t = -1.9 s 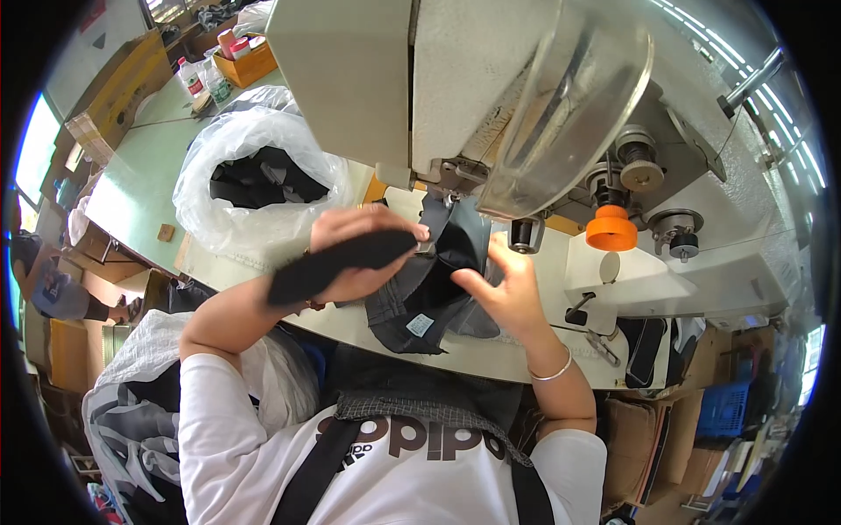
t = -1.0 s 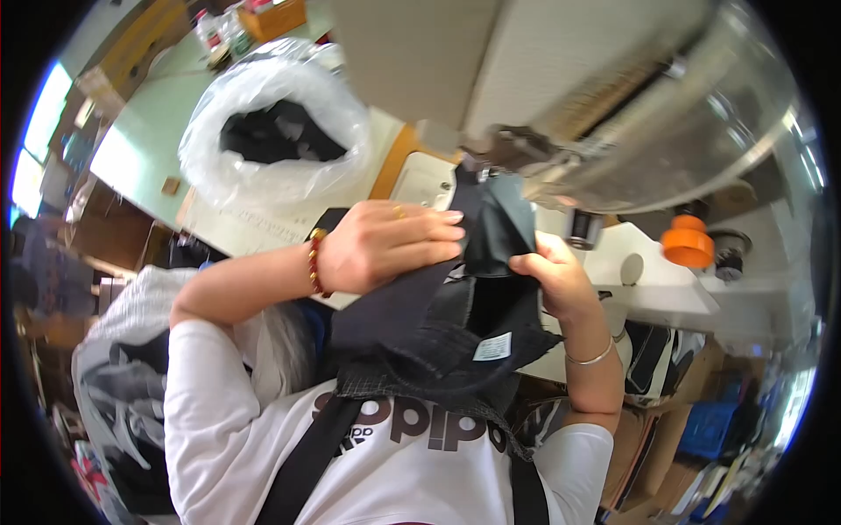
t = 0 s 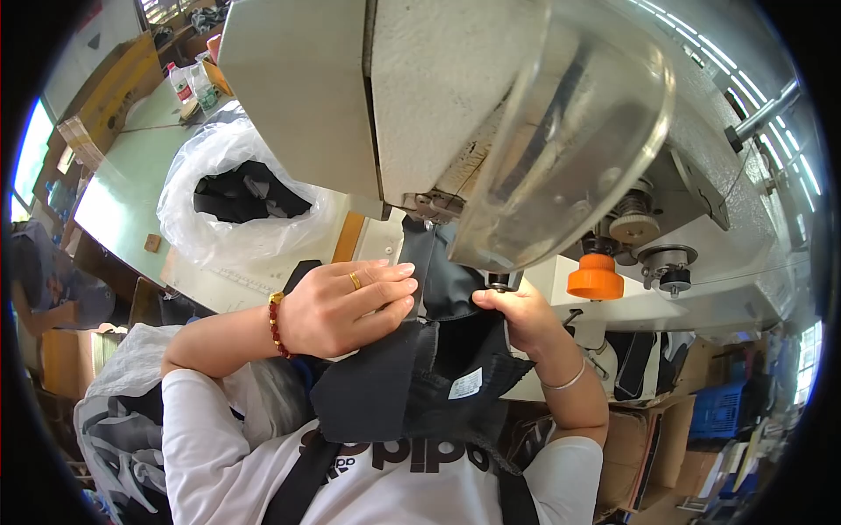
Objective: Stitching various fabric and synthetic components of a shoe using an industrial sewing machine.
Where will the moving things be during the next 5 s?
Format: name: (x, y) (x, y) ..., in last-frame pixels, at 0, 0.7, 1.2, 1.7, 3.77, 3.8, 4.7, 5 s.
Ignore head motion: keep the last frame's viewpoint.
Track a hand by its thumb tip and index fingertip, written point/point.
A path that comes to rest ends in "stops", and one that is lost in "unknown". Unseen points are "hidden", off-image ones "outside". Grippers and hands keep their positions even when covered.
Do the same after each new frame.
black and gray shoe upper with white label: (460, 339) (465, 333) (462, 337) (461, 335) (456, 311) (456, 312) (485, 310) (483, 310)
dark gray fabric panel: (374, 367) (386, 365) (374, 363) (381, 358) (400, 323) (400, 324) (382, 241) (385, 244)
left hand: (386, 316)/(397, 303) (393, 303)/(398, 292) (385, 309)/(402, 289) (392, 298)/(405, 280) (399, 291)/(416, 273) (402, 291)/(417, 272) (431, 281)/(441, 273) (438, 281)/(447, 272)
right hand: (474, 293)/(469, 278) (487, 298)/(474, 274) (488, 290)/(479, 274) (491, 278)/(478, 276) (519, 246)/(486, 243) (519, 244)/(487, 241) (523, 288)/(532, 265) (530, 300)/(545, 268)

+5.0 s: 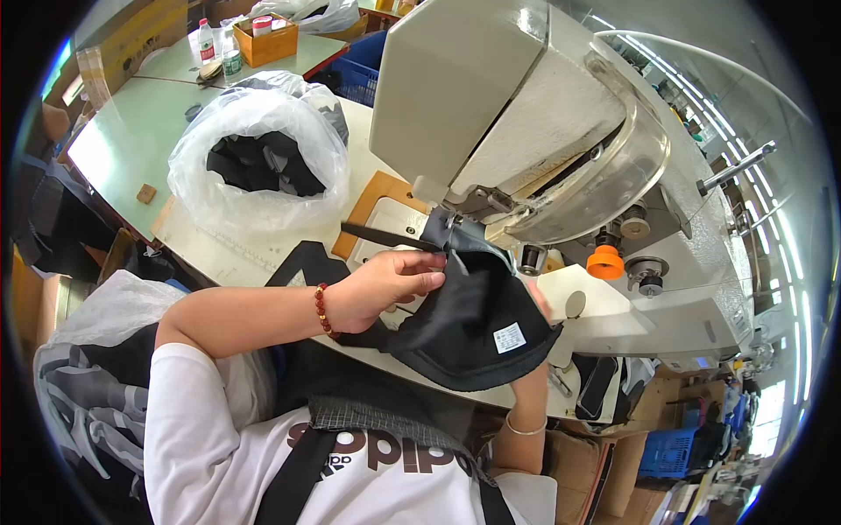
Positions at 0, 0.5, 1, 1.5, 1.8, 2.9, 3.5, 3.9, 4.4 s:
black and gray shoe upper with white label: (473, 312) (465, 293) (451, 293) (459, 286) (461, 291) (465, 290) (462, 285) (471, 288) (470, 294)
dark gray fabric panel: (392, 238) (395, 231) (402, 227) (412, 221) (415, 221) (419, 228) stops
black V-shaped fabric panel: (309, 265) (309, 265) (290, 295) (284, 319) (277, 313) (305, 236) stops
gray V-shaped fabric panel: hidden hidden (333, 297) (299, 383) (274, 370) hidden (322, 269) stops
left hand: (441, 277)/(446, 272) (397, 326)/(409, 295) (318, 290)/(341, 284) (325, 347)/(345, 352) (311, 362)/(321, 359) (376, 315)/(372, 298) (404, 331)/(398, 300) (410, 339)/(409, 307) (387, 336)/(412, 300)
right hand: (514, 311)/(531, 284) (388, 347)/(410, 298) (475, 314)/(474, 291) (510, 312)/(500, 281) (505, 317)/(500, 293) (415, 382)/(424, 381) (447, 399)/(446, 385) (374, 413)/(430, 334) (414, 327)/(448, 268)

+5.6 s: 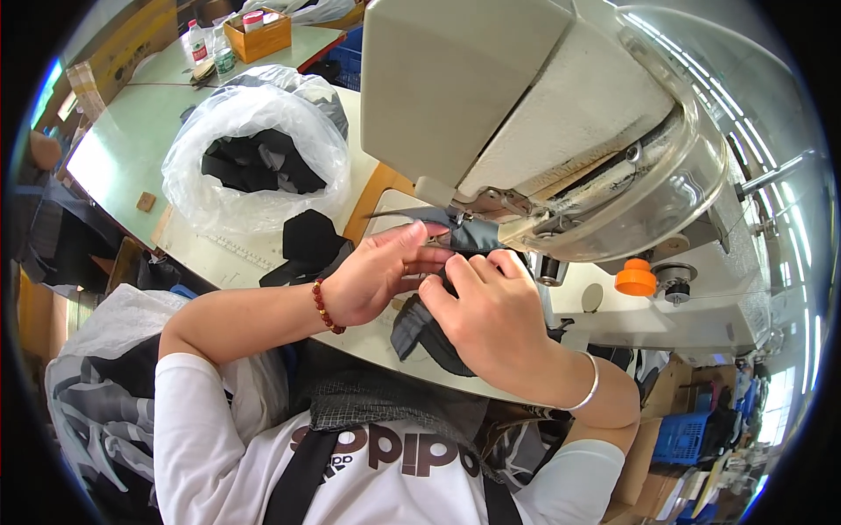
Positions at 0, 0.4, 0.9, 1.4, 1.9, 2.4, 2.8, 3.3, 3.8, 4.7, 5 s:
black and gray shoe upper with white label: (453, 302) (480, 281) (451, 301) (448, 292) (450, 285) (444, 290) stops
dark gray fabric panel: (414, 215) (395, 207) (401, 213) (395, 214) (390, 216) (392, 248) (405, 276) (422, 253) (364, 221) (398, 280) (402, 300)
left hand: (411, 219)/(442, 235) (423, 237)/(430, 239) (419, 237)/(431, 232) (423, 257)/(436, 230) (422, 267)/(437, 246) (414, 279)/(434, 267) (415, 287)/(443, 274) (429, 278)/(439, 263) (403, 231)/(415, 218) (406, 272)/(429, 257) (402, 285)/(427, 265)
right hand: (448, 304)/(437, 282) (429, 328)/(414, 291) (489, 316)/(478, 268) (459, 281)/(470, 251) (480, 275)/(463, 247) (470, 276)/(459, 247) (469, 280)/(459, 254) (472, 296)/(468, 276) (483, 291)/(462, 252) (463, 299)/(460, 250) (461, 296)/(461, 259)

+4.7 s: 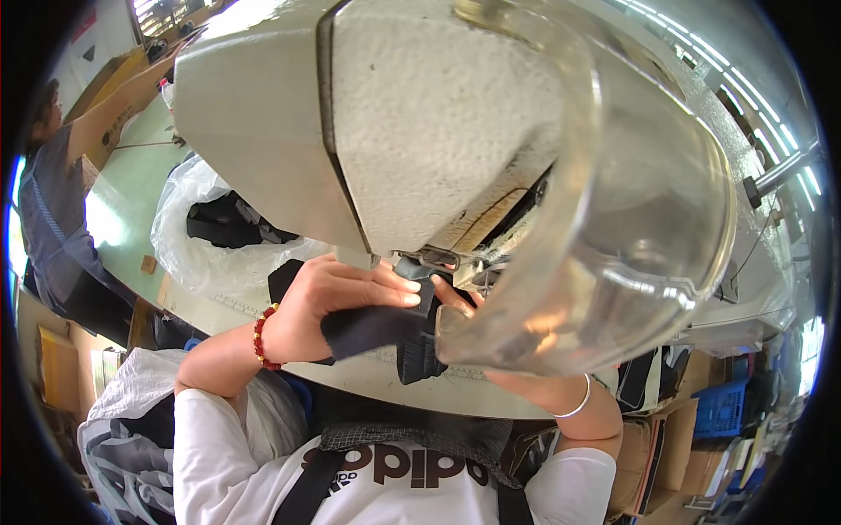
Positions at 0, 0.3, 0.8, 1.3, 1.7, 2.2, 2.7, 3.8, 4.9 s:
black and gray shoe upper with white label: (427, 331) (433, 320) (441, 322) (442, 325) (437, 318) (433, 318) (442, 323) stops
dark gray fabric panel: (371, 328) (380, 347) (388, 345) (389, 334) (332, 254) (364, 270) (387, 346) (394, 332) (379, 323)
left hand: (381, 318)/(401, 299) (381, 329)/(402, 307) (376, 327)/(408, 301) (382, 322)/(408, 297) (370, 264)/(381, 242) (386, 282)/(402, 261) (382, 324)/(407, 303) (387, 320)/(415, 292) (387, 326)/(412, 292)
right hand: (454, 329)/(443, 279) (460, 320)/(451, 285) (543, 278)/(456, 279) (462, 354)/(469, 255) (470, 346)/(482, 245) (474, 340)/(486, 250) (476, 337)/(488, 255) (482, 327)/(486, 266) (489, 325)/(489, 283)

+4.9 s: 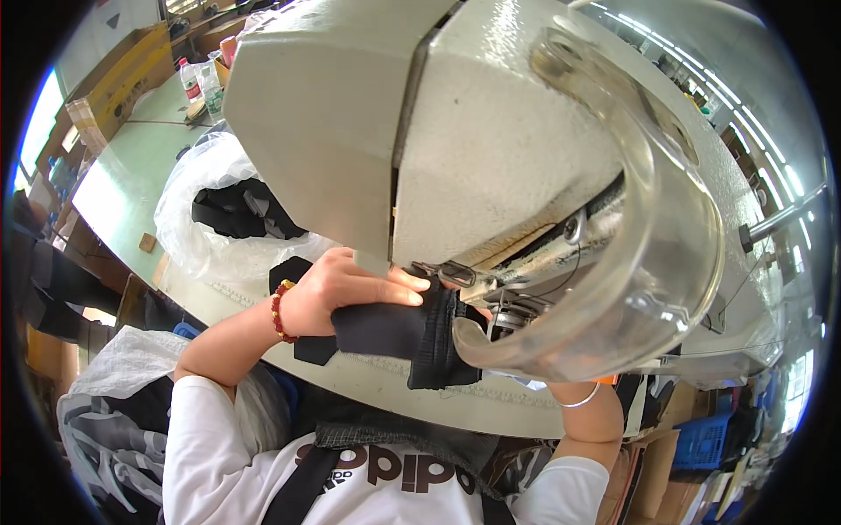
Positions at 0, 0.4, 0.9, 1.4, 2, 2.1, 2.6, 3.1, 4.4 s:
black and gray shoe upper with white label: (444, 339) (454, 333) (456, 327) (459, 330) (423, 330) (426, 326) (411, 330) (410, 326) (427, 328)
dark gray fabric panel: (378, 329) (392, 335) (389, 313) (380, 273) (385, 280) (377, 303) (377, 278) (379, 280) (394, 329)
left hand: (386, 333)/(413, 302) (382, 315)/(411, 294) (392, 303)/(412, 285) (398, 285)/(420, 274) (395, 290)/(412, 274) (385, 303)/(407, 285) (364, 288)/(403, 278) (372, 282)/(405, 276) (353, 321)/(398, 310)
right hand: (483, 340)/(487, 300) (489, 332)/(494, 298) (505, 307)/(509, 283) (521, 318)/(519, 309) (452, 323)/(448, 295) (456, 335)/(451, 304) (448, 349)/(433, 302) (454, 346)/(434, 297) (448, 331)/(451, 346)

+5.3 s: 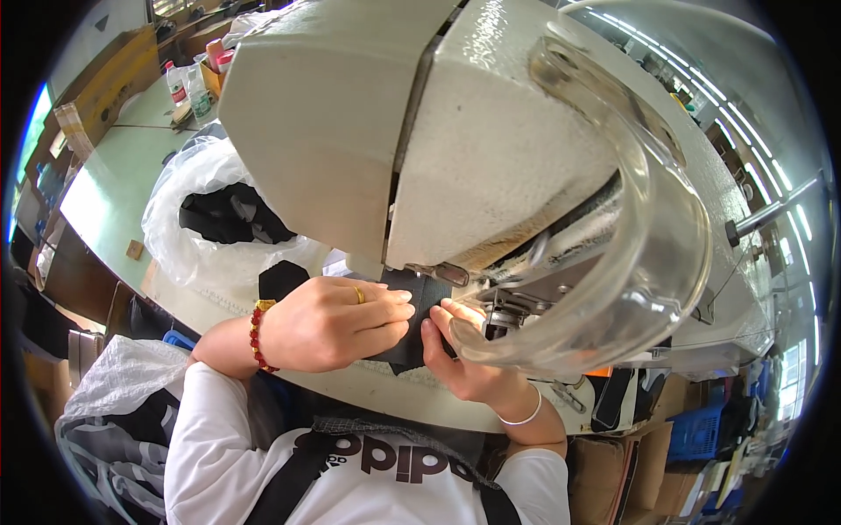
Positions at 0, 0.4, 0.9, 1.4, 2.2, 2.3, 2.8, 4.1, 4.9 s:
black and gray shoe upper with white label: (427, 322) (422, 314) (417, 308) (416, 306) (415, 305) (416, 304) (420, 297) (418, 289) (417, 288)
dark gray fabric panel: (405, 328) (404, 326) (405, 305) (406, 312) (407, 310) (409, 308) (413, 303) (414, 291) (414, 288)
left hand: (380, 340)/(394, 322) (378, 315)/(400, 301) (380, 296)/(409, 287) (378, 311)/(392, 304) (373, 302)/(391, 302) (374, 310)/(391, 307) (380, 312)/(394, 303) (390, 296)/(396, 292) (383, 303)/(400, 297)
right hand: (441, 330)/(432, 329) (455, 309)/(439, 303) (449, 316)/(436, 306) (458, 308)/(438, 308) (426, 337)/(424, 312) (447, 325)/(433, 307) (457, 301)/(439, 296) (459, 302)/(439, 290) (451, 314)/(430, 286)

